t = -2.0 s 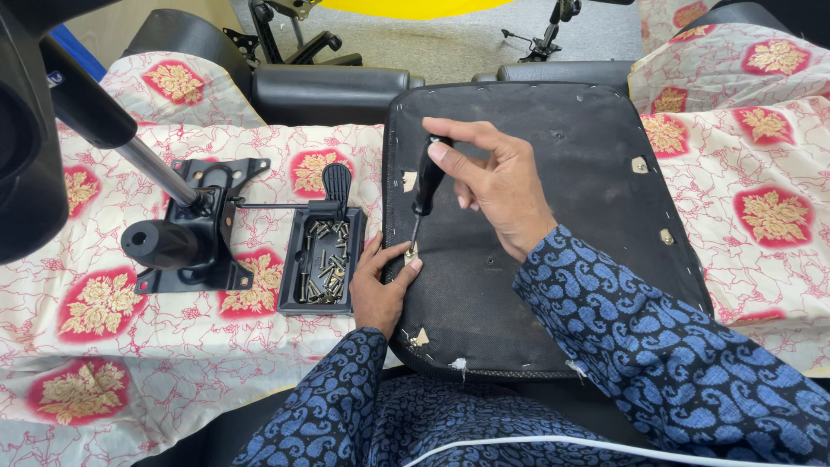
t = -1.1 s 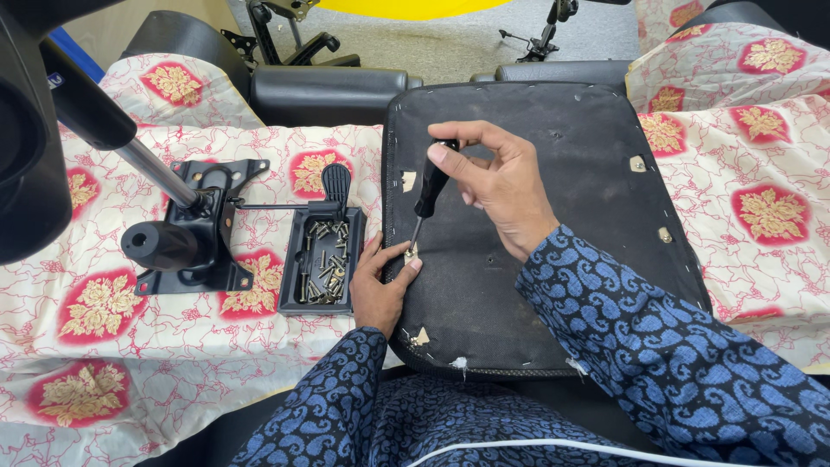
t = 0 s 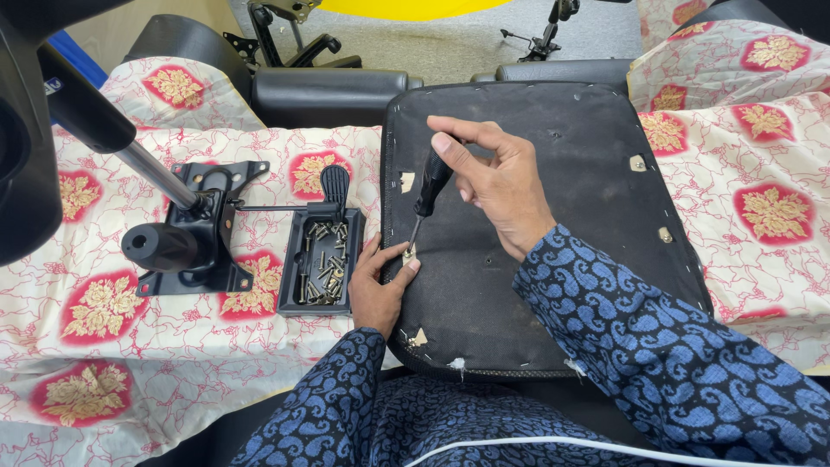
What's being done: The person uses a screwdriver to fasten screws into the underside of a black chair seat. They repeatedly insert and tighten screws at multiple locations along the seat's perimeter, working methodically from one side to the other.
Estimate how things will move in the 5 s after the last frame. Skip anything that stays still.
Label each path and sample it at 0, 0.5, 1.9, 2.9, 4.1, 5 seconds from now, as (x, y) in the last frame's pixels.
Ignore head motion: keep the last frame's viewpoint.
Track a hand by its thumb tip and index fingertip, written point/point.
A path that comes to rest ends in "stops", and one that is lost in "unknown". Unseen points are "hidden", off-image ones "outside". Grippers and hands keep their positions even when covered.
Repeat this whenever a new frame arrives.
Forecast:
right hand: (437, 143)/(429, 123) (440, 143)/(429, 129) (441, 152)/(423, 134) (453, 150)/(430, 131) (430, 148)/(428, 136) (428, 149)/(419, 139)

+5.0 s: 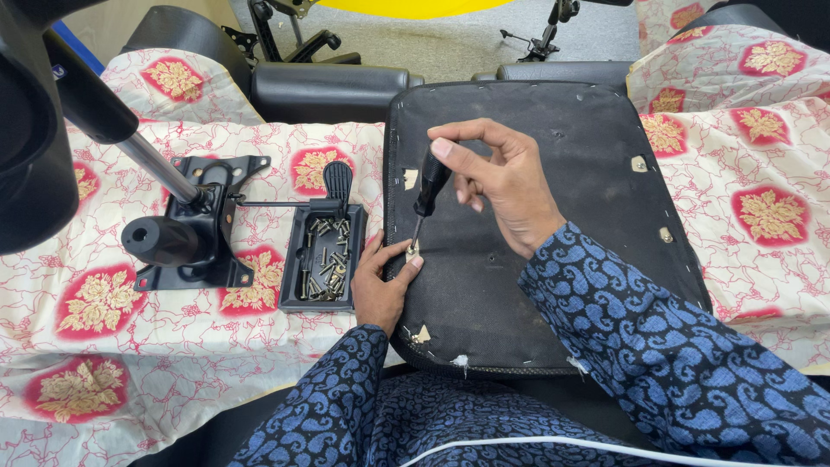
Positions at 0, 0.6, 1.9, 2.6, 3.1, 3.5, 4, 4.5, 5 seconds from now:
black-handled screwdriver: (431, 184) (431, 182) (434, 185) (431, 182) (430, 183) (431, 187) (429, 199) (498, 196) (506, 229)
right hand: (439, 146)/(430, 136) (443, 145)/(432, 130) (446, 145)/(434, 131) (448, 141)/(429, 121) (455, 149)/(436, 134) (459, 152)/(444, 137) (434, 185)/(436, 147) (523, 157)/(536, 137) (523, 196)/(533, 186)

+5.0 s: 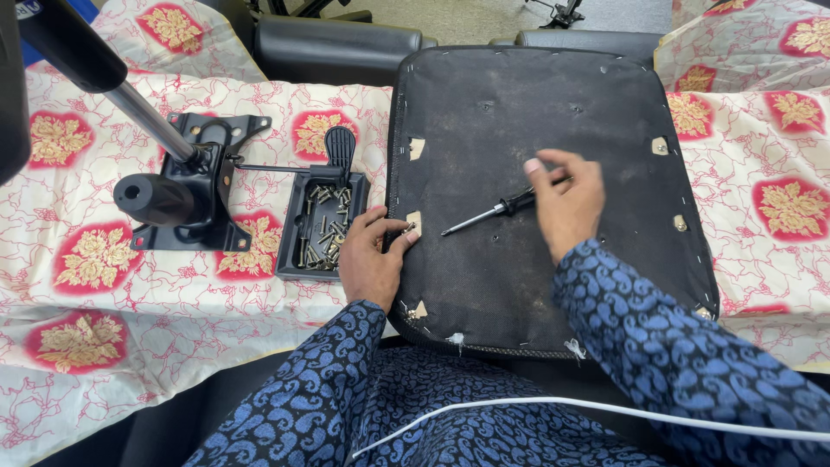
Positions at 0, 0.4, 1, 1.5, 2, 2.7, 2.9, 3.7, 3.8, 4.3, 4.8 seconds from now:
black-handled screwdriver: (511, 204) (512, 199) (512, 199) (512, 199) (508, 202) (463, 227) (457, 229) (438, 257) (433, 259) (426, 268) (425, 286)
small metal screw: (407, 230) (441, 239) (357, 217) hidden hidden hidden hidden hidden hidden hidden hidden
left hand: (415, 235)/(405, 227) (444, 246)/(441, 232) (338, 279)/(328, 268) (349, 281)/(342, 270) (422, 290)/(411, 263) (421, 317)/(411, 281) (422, 317)/(415, 290) (420, 319)/(412, 303) stops
right hand: (531, 169)/(542, 159) (452, 230)/(441, 232) (361, 212)/(356, 201) (464, 153)/(462, 142) (520, 181)/(558, 159) (469, 224)/(490, 150) (462, 228)/(485, 155) (456, 239)/(449, 215) (455, 248)/(447, 228) (444, 263)/(431, 244) (447, 277)/(429, 255)

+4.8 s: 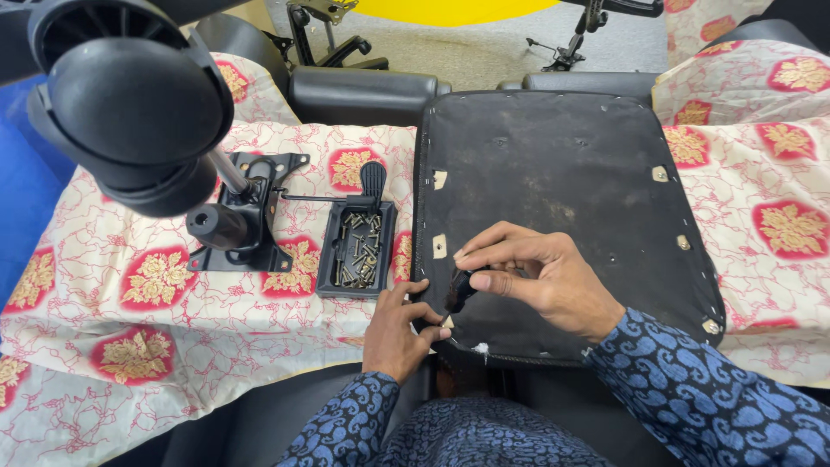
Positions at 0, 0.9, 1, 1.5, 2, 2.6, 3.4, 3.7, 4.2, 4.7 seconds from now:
black-handled screwdriver: (458, 293) (489, 306) (488, 312) (464, 309) (452, 313) (467, 314) (465, 310) (464, 322) (460, 329) (464, 330)
right hand: (478, 284)/(461, 265) (488, 285)/(464, 265) (472, 297)/(457, 276) (453, 290)/(441, 271) (452, 275)/(448, 254) (476, 270)/(464, 250) (466, 267)/(463, 246) (483, 273)/(460, 259) (479, 277)/(449, 257) (487, 273)/(463, 262)

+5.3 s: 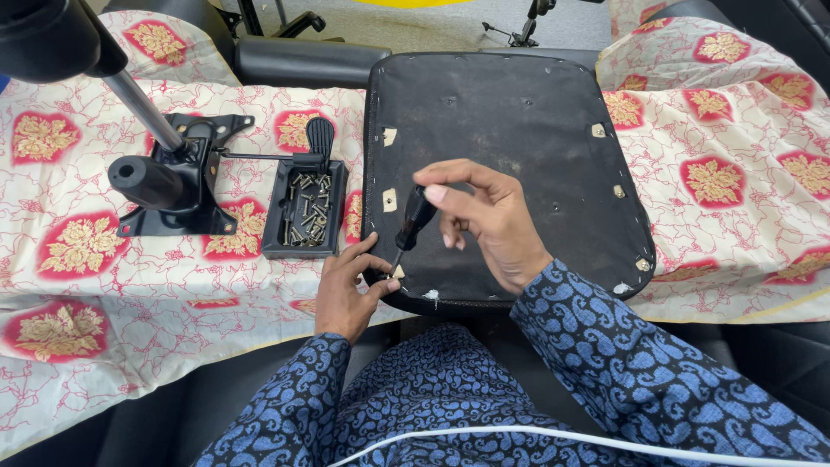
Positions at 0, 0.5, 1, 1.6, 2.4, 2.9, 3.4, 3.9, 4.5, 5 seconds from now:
black-handled screwdriver: (412, 223) (412, 226) (410, 222) (412, 218) (408, 215) (409, 214) (400, 217) stops
right hand: (433, 194)/(418, 181) (421, 198)/(411, 185) (423, 200)/(410, 179) (435, 183)/(416, 162) (421, 181)/(410, 166) (426, 174)/(410, 165) (413, 182)/(398, 171) (409, 182)/(395, 167) (427, 169)/(405, 157) (425, 172)/(401, 161)

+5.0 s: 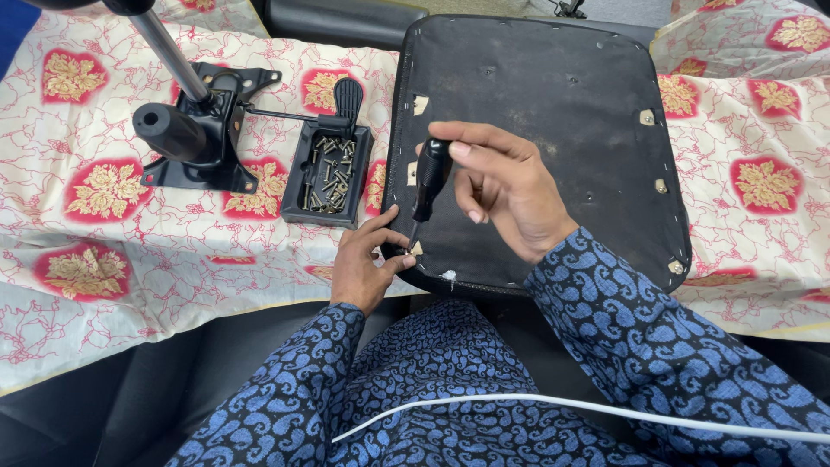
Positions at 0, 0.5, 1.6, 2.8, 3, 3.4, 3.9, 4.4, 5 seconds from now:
right hand: (460, 148)/(434, 134) (470, 148)/(443, 137) (479, 155)/(449, 137) (464, 153)/(443, 134) (464, 150)/(441, 140) (472, 147)/(442, 134) (458, 157)/(439, 143) (445, 160)/(438, 140) (454, 157)/(443, 137)

